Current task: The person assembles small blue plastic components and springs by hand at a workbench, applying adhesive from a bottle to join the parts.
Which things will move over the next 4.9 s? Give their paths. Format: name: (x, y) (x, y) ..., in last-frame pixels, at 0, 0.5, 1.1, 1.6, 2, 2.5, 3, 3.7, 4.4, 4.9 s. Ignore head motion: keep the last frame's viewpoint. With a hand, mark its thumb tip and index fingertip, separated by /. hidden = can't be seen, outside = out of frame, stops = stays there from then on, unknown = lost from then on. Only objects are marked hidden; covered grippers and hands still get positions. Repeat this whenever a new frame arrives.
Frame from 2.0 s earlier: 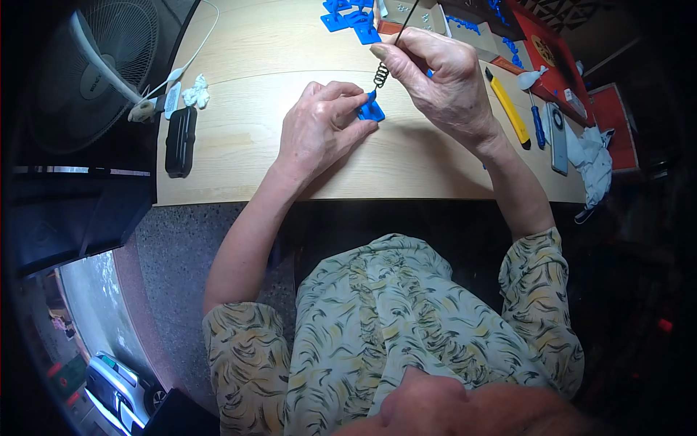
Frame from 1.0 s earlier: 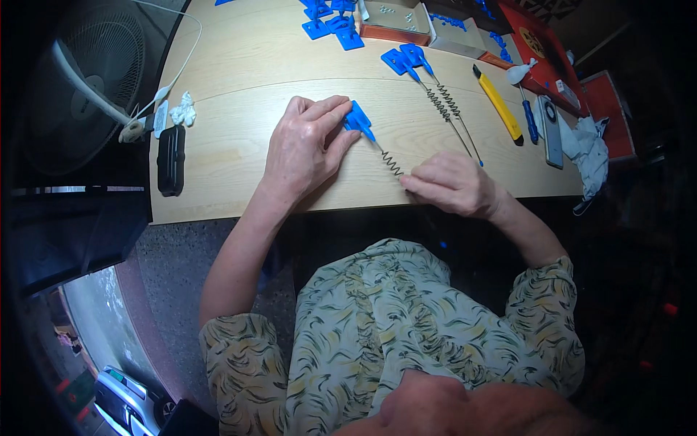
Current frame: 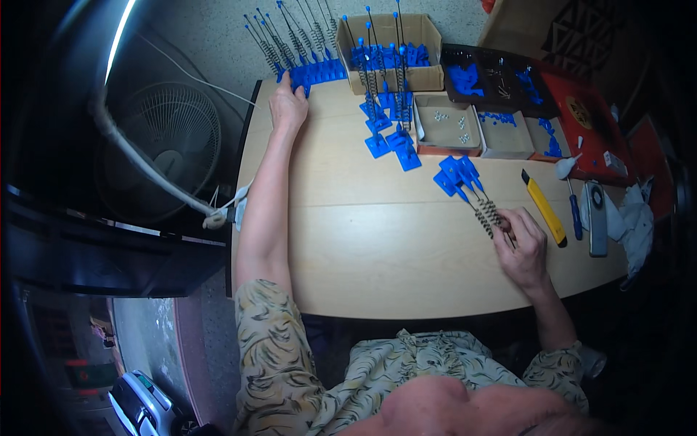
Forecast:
spring rod with blue base: (288, 74) (328, 120) (403, 219) (406, 219) (409, 224) (425, 261) (491, 187) (487, 200) hidden hidden
spring rod with blue base: hidden hidden hidden hidden hidden hidden (285, 79) (280, 83) (414, 260) (407, 258)
left hand: (299, 84)/(287, 72) (331, 123)/(331, 119) (403, 249)/(396, 227) (403, 249)/(398, 228) (405, 249)/(397, 229) (401, 249)/(394, 230) (340, 178)/(336, 160) (287, 87)/(284, 81) (420, 236)/(422, 217) (404, 239)/(411, 226)
right hand: (499, 227)/(502, 211) (498, 219)/(500, 204) (391, 215)/(407, 211) (397, 219)/(399, 207) (405, 232)/(408, 218) (453, 300)/(448, 285) (508, 219)/(509, 207) (501, 229)/(505, 209) (411, 212)/(418, 210) (413, 221)/(414, 213)

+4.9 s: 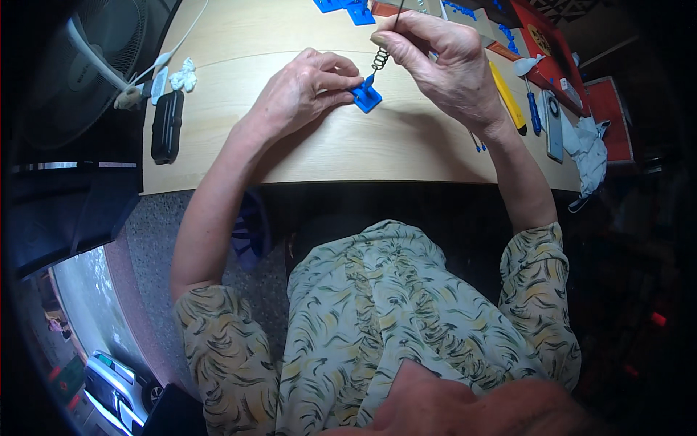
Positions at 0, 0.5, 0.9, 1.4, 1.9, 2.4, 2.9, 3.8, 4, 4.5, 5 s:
spring rod with blue base: (376, 71) (390, 88) (395, 88) (417, 124) (452, 81) (435, 65) hidden hidden hidden hidden hidden
bunch of spring rods with blue bases: (442, 67) (442, 67) (442, 67) (442, 67) (442, 67) (434, 67) (430, 82) (265, 285) (264, 298) (254, 280) (243, 245)
left hand: (350, 97)/(359, 83) (352, 100)/(362, 87) (370, 130)/(392, 105) (366, 126)/(388, 103) (342, 75)/(347, 55) (343, 71)/(350, 62) (397, 156)/(410, 130) (271, 273)/(261, 270) (272, 292)/(265, 291) (259, 279)/(257, 275) (244, 241)/(239, 241)
right hand: (378, 42)/(377, 40) (404, 73)/(402, 61) (400, 83)/(402, 65) (452, 170)/(445, 157) (446, 125)/(451, 105) (443, 85)/(457, 68) (435, 107)/(437, 100) (333, 223)/(323, 208) (340, 229)/(331, 211) (342, 232)/(335, 213) (348, 227)/(341, 207)

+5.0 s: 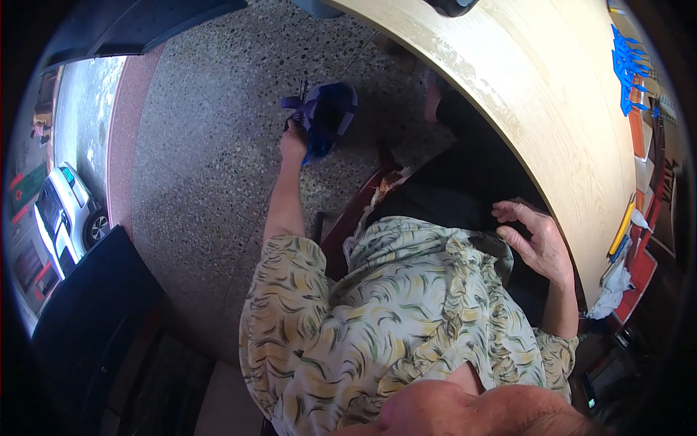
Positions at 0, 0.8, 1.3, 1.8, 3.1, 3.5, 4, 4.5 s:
spring rod with blue base: hidden hidden hidden hidden hidden (635, 128) (642, 157) (627, 142)
left hand: (303, 127)/(296, 123) (327, 118)/(320, 110) (344, 122)/(337, 105) (324, 141)/(320, 137) unknown
right hand: (500, 232)/(500, 206) (501, 222)/(501, 201) (497, 226)/(497, 205) (495, 238)/(490, 211) (595, 172)/(593, 167) (661, 153)/(661, 135) (669, 162)/(667, 145) (657, 159)/(656, 148)

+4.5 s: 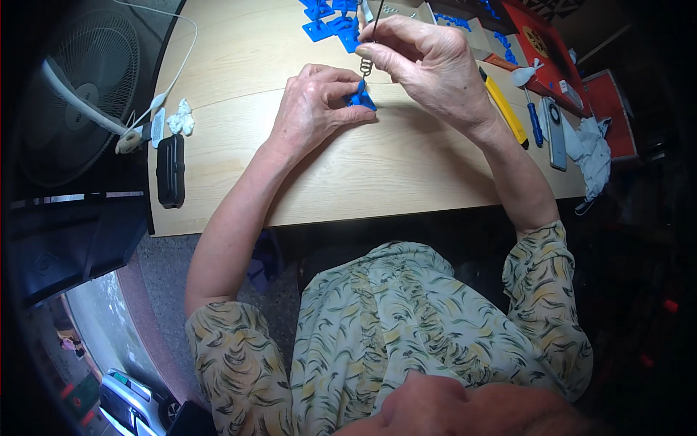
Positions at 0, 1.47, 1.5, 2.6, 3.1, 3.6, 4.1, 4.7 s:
spring rod with blue base: (365, 76) (419, 105) (422, 101) (434, 82) stops
spring rod with blue base: hidden hidden hidden (331, 76) (380, 88) (381, 88) (413, 125) (421, 111)
left hand: (370, 119)/(360, 90) (283, 9)/(282, 3) outside (340, 87)/(347, 77) (367, 122)/(368, 95) (370, 122)/(374, 100) (368, 123)/(376, 101) (350, 90)/(354, 71)
right hand: (364, 52)/(362, 43) (436, 140)/(441, 136) (438, 137)/(443, 132) (411, 96)/(425, 64) (377, 63)/(378, 62) (378, 63)/(377, 60) (460, 146)/(445, 139) (448, 144)/(448, 126)

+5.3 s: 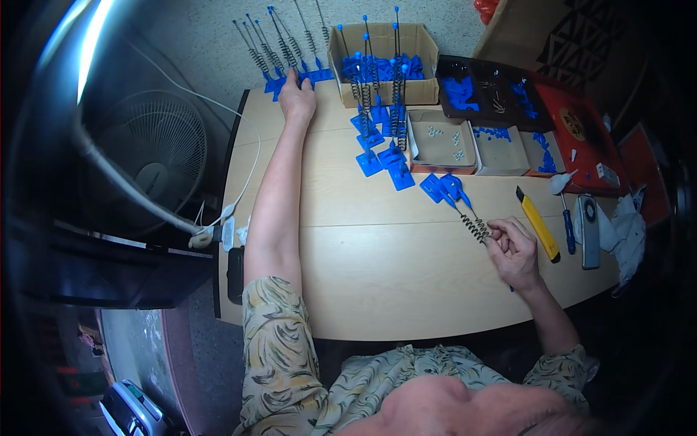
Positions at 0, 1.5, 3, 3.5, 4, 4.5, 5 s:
spring rod with blue base: (294, 68) (424, 234) (449, 267) (460, 215) (454, 221) hidden hidden
spring rod with blue base: hidden hidden hidden (273, 77) (280, 94) (411, 222) (410, 230)
left hand: (307, 79)/(290, 66) (409, 252)/(416, 232) (405, 251)/(415, 232) (288, 92)/(277, 78) (292, 92)/(288, 84) (406, 231)/(408, 214) (396, 248)/(403, 229)
right hand: (490, 240)/(491, 225) (425, 229)/(424, 216) (470, 288)/(470, 274) (483, 233)/(487, 218) (496, 227)/(496, 215) (409, 216)/(408, 202) (408, 227)/(410, 223)

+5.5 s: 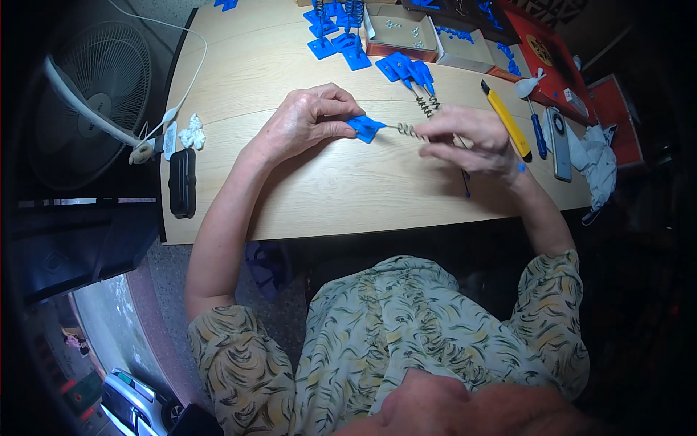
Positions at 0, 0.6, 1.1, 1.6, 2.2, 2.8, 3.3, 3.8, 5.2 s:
spring rod with blue base: (394, 128) (404, 135) (439, 99) (449, 105) hidden hidden hidden hidden hidden
spring rod with blue base: hidden hidden outside (242, 15) (376, 106) (377, 112) (408, 153) (413, 139) (362, 236)
bunch of spring rods with blue bases: (420, 98) (420, 98) (420, 98) (420, 98) (420, 98) (420, 98) (420, 98) (420, 98) (393, 206)
left hand: (355, 132)/(364, 114) (344, 120)/(352, 98) (225, 1)/outside (250, 16)/(254, 12) (364, 140)/(372, 113) (361, 139)/(371, 119) (360, 140)/(372, 119) (260, 173)/(255, 139) (398, 274)/(410, 252)
right hand: (429, 145)/(422, 131) (428, 159)/(427, 144) (455, 123)/(457, 111) (469, 115)/(470, 101) (378, 80)/(379, 79) (379, 97)/(381, 93) (449, 181)/(441, 170) (443, 170)/(445, 156) (432, 248)/(419, 229)

